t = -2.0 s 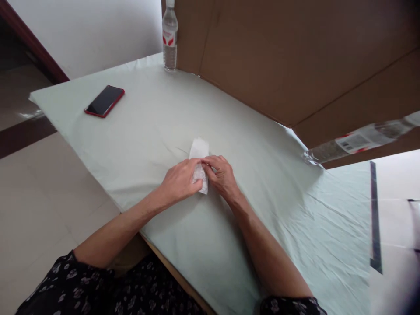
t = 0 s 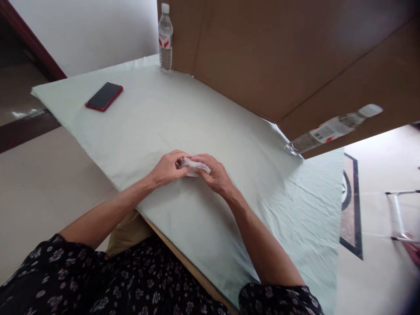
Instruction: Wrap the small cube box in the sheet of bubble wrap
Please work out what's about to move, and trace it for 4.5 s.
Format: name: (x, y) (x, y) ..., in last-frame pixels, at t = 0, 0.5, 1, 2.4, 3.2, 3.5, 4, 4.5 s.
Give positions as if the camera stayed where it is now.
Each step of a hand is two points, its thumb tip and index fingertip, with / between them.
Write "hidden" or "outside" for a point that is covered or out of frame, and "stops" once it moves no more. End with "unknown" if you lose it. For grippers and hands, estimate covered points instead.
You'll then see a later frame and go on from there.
left hand: (185, 168)/(191, 161) (192, 155)/(188, 161) (192, 165)/(191, 147) (193, 163)/(189, 145) (192, 159)/(193, 150) (191, 159)/(194, 155) (190, 161)/(194, 154) (188, 161)/(191, 149)
right hand: (196, 168)/(190, 163) (196, 158)/(192, 158) (192, 164)/(197, 151) (195, 141)/(196, 138) (202, 156)/(200, 151) (196, 165)/(195, 156) (195, 163)/(190, 164) (200, 165)/(203, 147)

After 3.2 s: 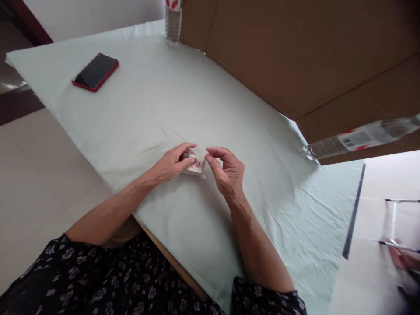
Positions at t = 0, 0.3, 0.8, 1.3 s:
right hand: (208, 157)/(206, 151) (200, 167)/(199, 156) (198, 163)/(193, 164) (205, 167)/(210, 146)

